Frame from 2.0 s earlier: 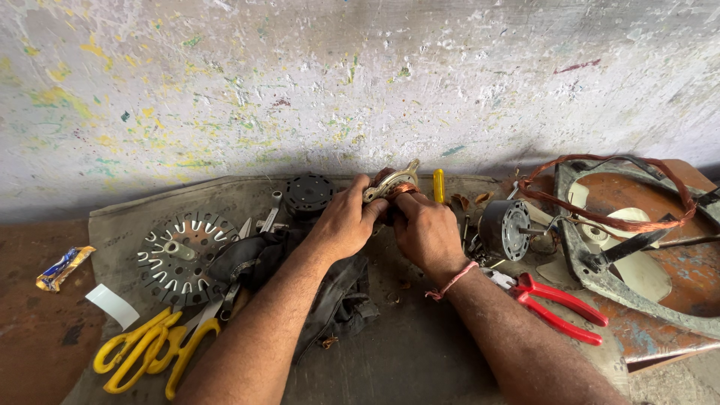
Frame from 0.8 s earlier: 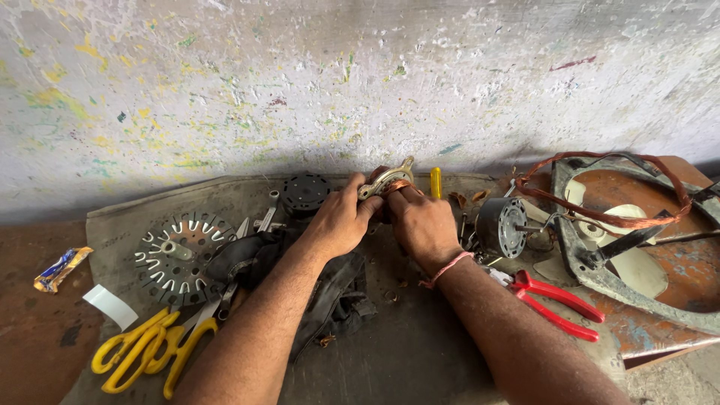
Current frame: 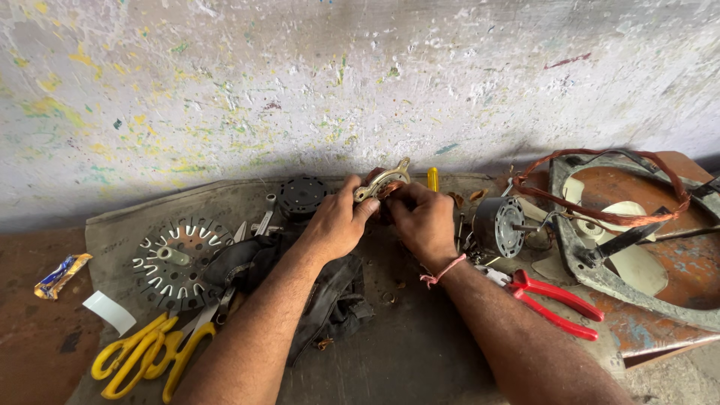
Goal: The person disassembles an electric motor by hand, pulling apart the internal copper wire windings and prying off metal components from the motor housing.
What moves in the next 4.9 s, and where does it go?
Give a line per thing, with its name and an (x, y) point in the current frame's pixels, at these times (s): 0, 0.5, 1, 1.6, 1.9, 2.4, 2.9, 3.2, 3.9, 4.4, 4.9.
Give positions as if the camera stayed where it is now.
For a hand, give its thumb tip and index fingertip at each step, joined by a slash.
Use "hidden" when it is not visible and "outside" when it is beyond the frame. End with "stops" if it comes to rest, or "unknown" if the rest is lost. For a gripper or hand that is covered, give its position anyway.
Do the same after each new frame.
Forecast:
right hand: (391, 199)/(392, 192) (395, 202)/(398, 190) (403, 225)/(391, 190) (398, 212)/(391, 186) (393, 217)/(395, 194) (395, 214)/(383, 197) (390, 201)/(393, 192) (386, 204)/(396, 198) (389, 201)/(395, 194) (398, 221)/(393, 197) (433, 188)/(439, 171)

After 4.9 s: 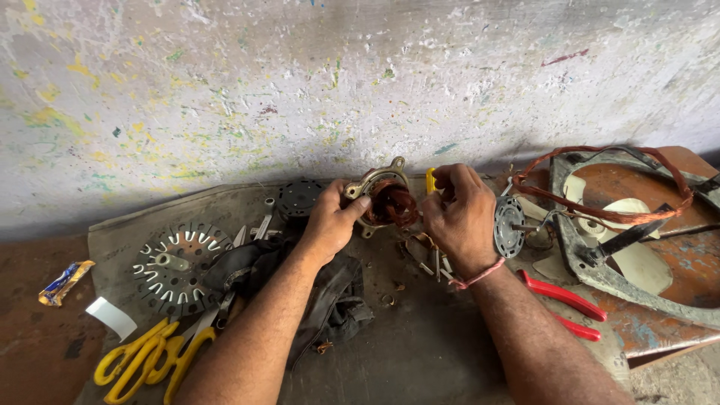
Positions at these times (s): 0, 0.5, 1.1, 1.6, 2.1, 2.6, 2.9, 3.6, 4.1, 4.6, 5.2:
left hand: (365, 200)/(362, 196) (366, 199)/(360, 194) (363, 199)/(358, 189) (366, 202)/(361, 192) (369, 207)/(363, 192) (367, 204)/(363, 196) (369, 205)/(362, 193) (375, 204)/(365, 199) (374, 232)/(379, 224) (378, 203)/(374, 182) (371, 181)/(365, 173)
right hand: (432, 192)/(437, 175) (399, 216)/(403, 188) (387, 231)/(392, 188) (390, 216)/(389, 195) (393, 224)/(387, 213) (396, 224)/(378, 206) (391, 223)/(384, 212) (394, 213)/(403, 211) (384, 214)/(393, 209) (393, 211)/(385, 196) (382, 227)/(398, 201)

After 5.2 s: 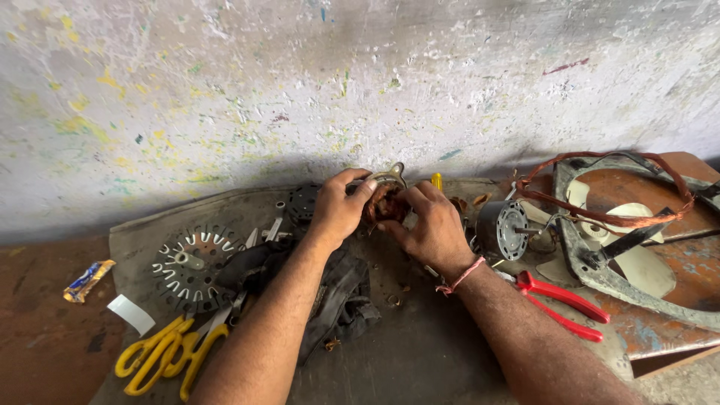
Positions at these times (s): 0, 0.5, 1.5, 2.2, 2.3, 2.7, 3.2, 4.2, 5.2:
motor stator in metal housing: (384, 200) (382, 197) (384, 200) (383, 200) (382, 198) (383, 199) (381, 200) (357, 178) (373, 184)
copper winding bundle: hidden hidden hidden hidden hidden (396, 224) (405, 234) (376, 207) (382, 223)
left hand: (373, 182)/(367, 174) (376, 182)/(371, 179) (376, 180)/(375, 183) (372, 177)/(375, 185) (370, 175)/(374, 184) (371, 175)/(373, 184) (369, 174)/(372, 182) (328, 155)/(335, 168) (358, 174)/(361, 166)
right hand: (384, 227)/(399, 201) (392, 228)/(395, 210) (383, 220)/(398, 196) (400, 232)/(396, 218) (397, 237)/(393, 220) (408, 228)/(404, 208) (423, 199)/(432, 191) (383, 218)/(396, 208) (381, 213)/(381, 208)

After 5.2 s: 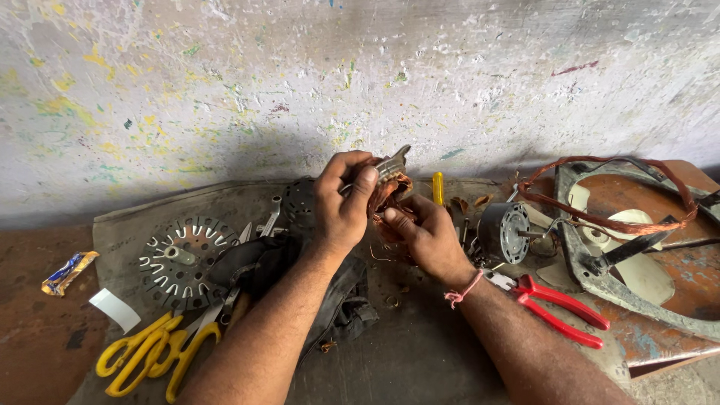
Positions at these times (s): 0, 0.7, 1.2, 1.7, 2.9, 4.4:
motor stator in metal housing: (382, 182) (378, 203) stops
copper winding bundle: (389, 223) (407, 221) (436, 204) (431, 187) (412, 238) (430, 228)
left hand: (369, 171)/(371, 163) (377, 182)/(367, 175) (381, 171)/(371, 177) (366, 166)/(360, 179) (374, 166)/(363, 177) (380, 169)/(367, 175)
right hand: (389, 212)/(389, 207) (409, 221)/(408, 202) (487, 184)/(487, 169) (382, 246)/(375, 228) (410, 293)/(412, 281) (444, 199)/(448, 217)

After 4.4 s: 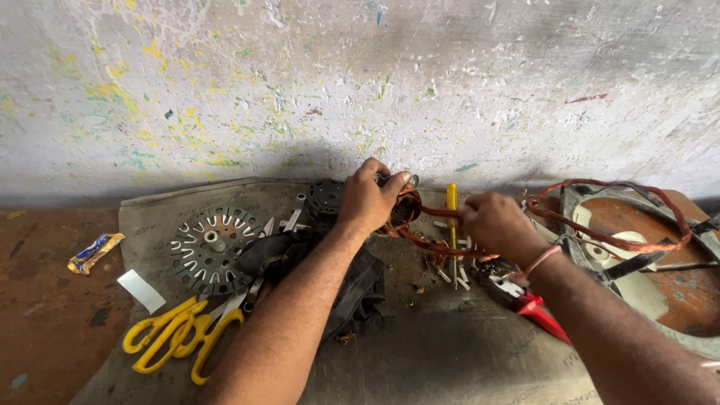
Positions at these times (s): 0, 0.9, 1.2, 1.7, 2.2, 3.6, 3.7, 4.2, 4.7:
motor stator in metal housing: (399, 205) (403, 211) (397, 212) (398, 214) (404, 215) (416, 208) stops
copper winding bundle: (447, 234) (461, 241) (459, 245) (461, 237) (467, 247) (476, 241) stops
left hand: (406, 176)/(391, 181) (411, 185)/(401, 187) (406, 190)/(407, 190) (405, 191)/(392, 188) (413, 207)/(400, 191) (415, 202)/(400, 195) (414, 202)/(400, 195) (418, 201)/(411, 196) (417, 201)/(415, 195)
right hand: (462, 208)/(463, 226) (410, 242)/(411, 237) (408, 252)/(406, 234) (408, 256)/(411, 235) (402, 261)/(400, 231) (409, 245)/(414, 234) (409, 245)/(415, 237) (411, 248)/(419, 236) (420, 239)/(421, 227)

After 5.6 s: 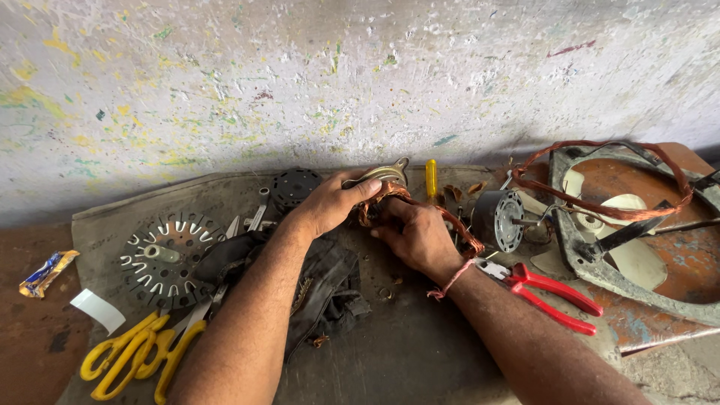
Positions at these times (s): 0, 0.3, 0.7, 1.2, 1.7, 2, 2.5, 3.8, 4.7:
copper winding bundle: (451, 224) (450, 225) (434, 235) (432, 232) (436, 230) (436, 229) (435, 228) (448, 222) (448, 224)
yellow screwdriver: (431, 185) (431, 185) (431, 185) (460, 159) (501, 124) (550, 174) (439, 295) (446, 317) (447, 315)
right hand: (375, 234)/(386, 219) (375, 230)/(388, 225) (462, 155)/(453, 157) (417, 188)/(418, 187) (522, 117)/(498, 113) (551, 221)/(555, 178) (436, 297)/(415, 272) (404, 261)/(399, 228) (396, 253)/(392, 221)

